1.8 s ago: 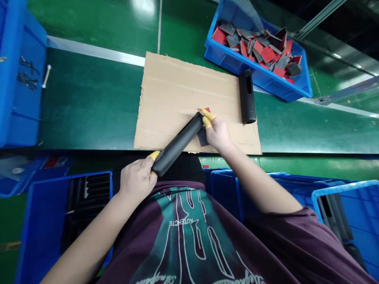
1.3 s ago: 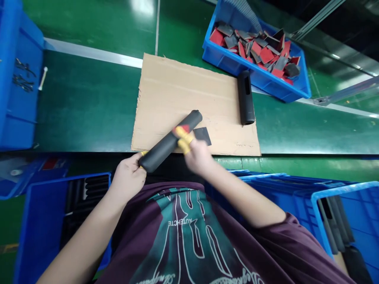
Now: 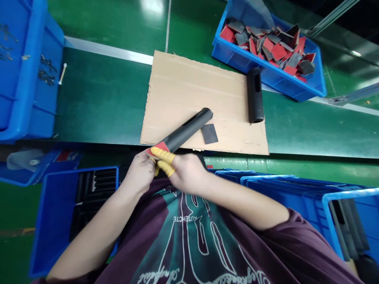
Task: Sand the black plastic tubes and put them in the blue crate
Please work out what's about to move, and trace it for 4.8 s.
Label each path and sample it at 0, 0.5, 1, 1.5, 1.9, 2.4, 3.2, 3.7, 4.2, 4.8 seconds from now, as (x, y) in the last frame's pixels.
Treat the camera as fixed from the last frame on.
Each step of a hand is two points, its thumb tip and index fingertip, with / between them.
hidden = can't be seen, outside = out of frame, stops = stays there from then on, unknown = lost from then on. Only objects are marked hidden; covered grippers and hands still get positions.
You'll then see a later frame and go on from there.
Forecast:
black plastic tube: (181, 135) (180, 136) (175, 136) (177, 136) (177, 140) (176, 137) (179, 132) (178, 126) (181, 131) (181, 133)
red and grey sanding pad: (161, 148) (180, 132) (205, 108) (209, 107) (204, 110) (206, 109) (174, 140) (178, 129) (183, 132) (209, 103)
left hand: (158, 162)/(157, 159) (155, 167)/(165, 155) (154, 161)/(155, 157) (152, 162)/(160, 150) (148, 161)/(153, 148) (151, 159)/(157, 150) (156, 162)/(162, 154) (160, 158)/(162, 155) (151, 155)/(156, 150) (149, 150)/(154, 155)
right hand: (168, 152)/(164, 142) (180, 142)/(174, 132) (195, 124)/(190, 116) (206, 114)/(201, 104) (203, 114)/(195, 108) (203, 117)/(197, 107) (174, 150)/(167, 141) (172, 150)/(168, 140) (180, 141)/(178, 129) (201, 117)/(195, 109)

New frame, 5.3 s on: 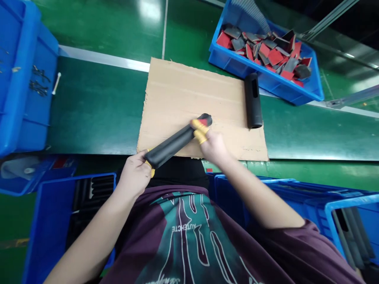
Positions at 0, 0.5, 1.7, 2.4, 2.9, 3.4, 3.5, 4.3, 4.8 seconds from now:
black plastic tube: (178, 141) (180, 143) (177, 141) (179, 134) (180, 134) (195, 149) (195, 149) (186, 164) (198, 156)
red and grey sanding pad: (201, 123) (177, 146) (211, 114) (213, 113) (233, 120) (237, 146) (236, 146) (215, 131) (232, 148)
left hand: (153, 165)/(158, 159) (152, 168)/(162, 155) (152, 164)/(161, 153) (181, 151)/(170, 138) (186, 154)/(165, 119) (193, 172)/(185, 149) (193, 171)/(183, 158) (189, 180)/(189, 164) (197, 182)/(200, 160)
right hand: (193, 137)/(186, 126) (185, 146)/(177, 137) (204, 126)/(200, 115) (208, 119)/(204, 111) (232, 148)/(216, 88) (201, 200)/(209, 100) (193, 191)/(207, 104) (192, 194)/(187, 174) (190, 189)/(202, 146)

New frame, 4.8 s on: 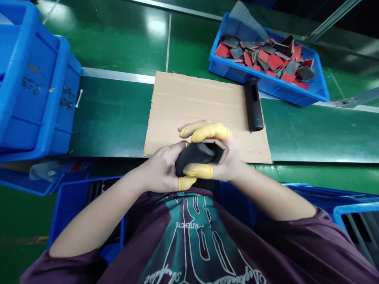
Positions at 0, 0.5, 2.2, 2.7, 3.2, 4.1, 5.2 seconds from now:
black plastic tube: (194, 157) (187, 148) outside outside hidden hidden hidden
black plastic tube: (253, 105) (253, 105) (253, 105) (253, 105) (253, 105) (190, 124) (167, 137)
red and grey sanding pad: (219, 148) (195, 149) (228, 120) (207, 117) (191, 114) (212, 98) (224, 118)
left hand: (194, 179)/(196, 160) (185, 159)/(179, 151) (231, 129)/(224, 121) unknown
right hand: (185, 183)/(194, 147) (170, 156)/(177, 141) outside outside (350, 95)/(373, 83) (200, 94)/(200, 94) (230, 103)/(213, 114)

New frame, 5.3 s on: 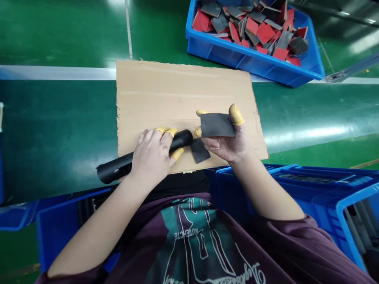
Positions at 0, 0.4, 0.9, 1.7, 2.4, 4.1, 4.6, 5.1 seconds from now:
red and grey sanding pad: (217, 125) (209, 137) (210, 129) (187, 137) (183, 136) hidden hidden hidden
left hand: (177, 149)/(172, 133) (207, 154)/(203, 114) (217, 153)/(187, 113) (170, 154)/(167, 141) (169, 153)/(168, 147) unknown
right hand: (231, 100)/(195, 117) (231, 108)/(182, 119) (191, 162)/(253, 106) (181, 145)/(180, 139) (180, 142)/(175, 136) unknown

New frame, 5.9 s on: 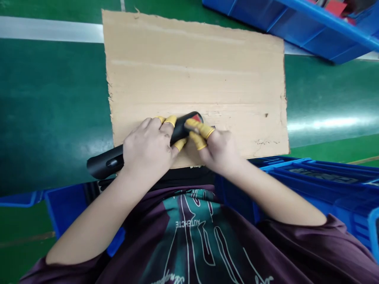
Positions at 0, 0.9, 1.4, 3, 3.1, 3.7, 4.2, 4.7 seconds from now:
black plastic tube: (146, 147) (145, 145) (148, 148) (148, 140) (147, 141) (130, 143) (155, 130) (157, 131)
red and grey sanding pad: (194, 122) (195, 104) (196, 129) (199, 116) (199, 113) (213, 111) (225, 113) (209, 139)
right hand: (194, 135)/(187, 122) (189, 125)/(184, 113) (192, 131)/(185, 120) (195, 128)/(188, 115) (192, 126)/(187, 114) (237, 99)/(185, 122) (250, 105)/(222, 119) (284, 49)/(300, 27)

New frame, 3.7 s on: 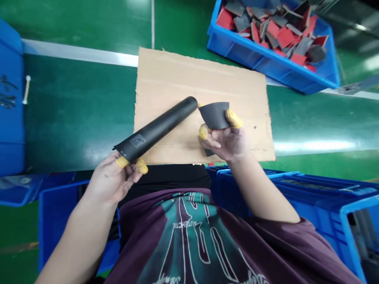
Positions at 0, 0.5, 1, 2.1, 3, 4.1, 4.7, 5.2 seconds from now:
black plastic tube: (157, 130) (173, 125) (172, 128) hidden (169, 134) (169, 146) (184, 110) (160, 140)
red and grey sanding pad: (214, 115) (223, 118) (210, 141) stops
bunch of red and grey sanding pads: hidden hidden hidden (264, 21) (302, 4) (280, 78) stops
red and grey sanding pad: hidden hidden hidden hidden hidden (180, 146) (232, 100) hidden
left hand: (145, 157)/(143, 161) (169, 153)/(174, 162) (175, 160)/(171, 174) unknown
right hand: (230, 106)/(194, 122) (239, 111)/(220, 122) (264, 80)/(273, 68) (254, 34)/(266, 21) (305, 18)/outside (178, 159)/(155, 138) (209, 91)/(216, 94) unknown

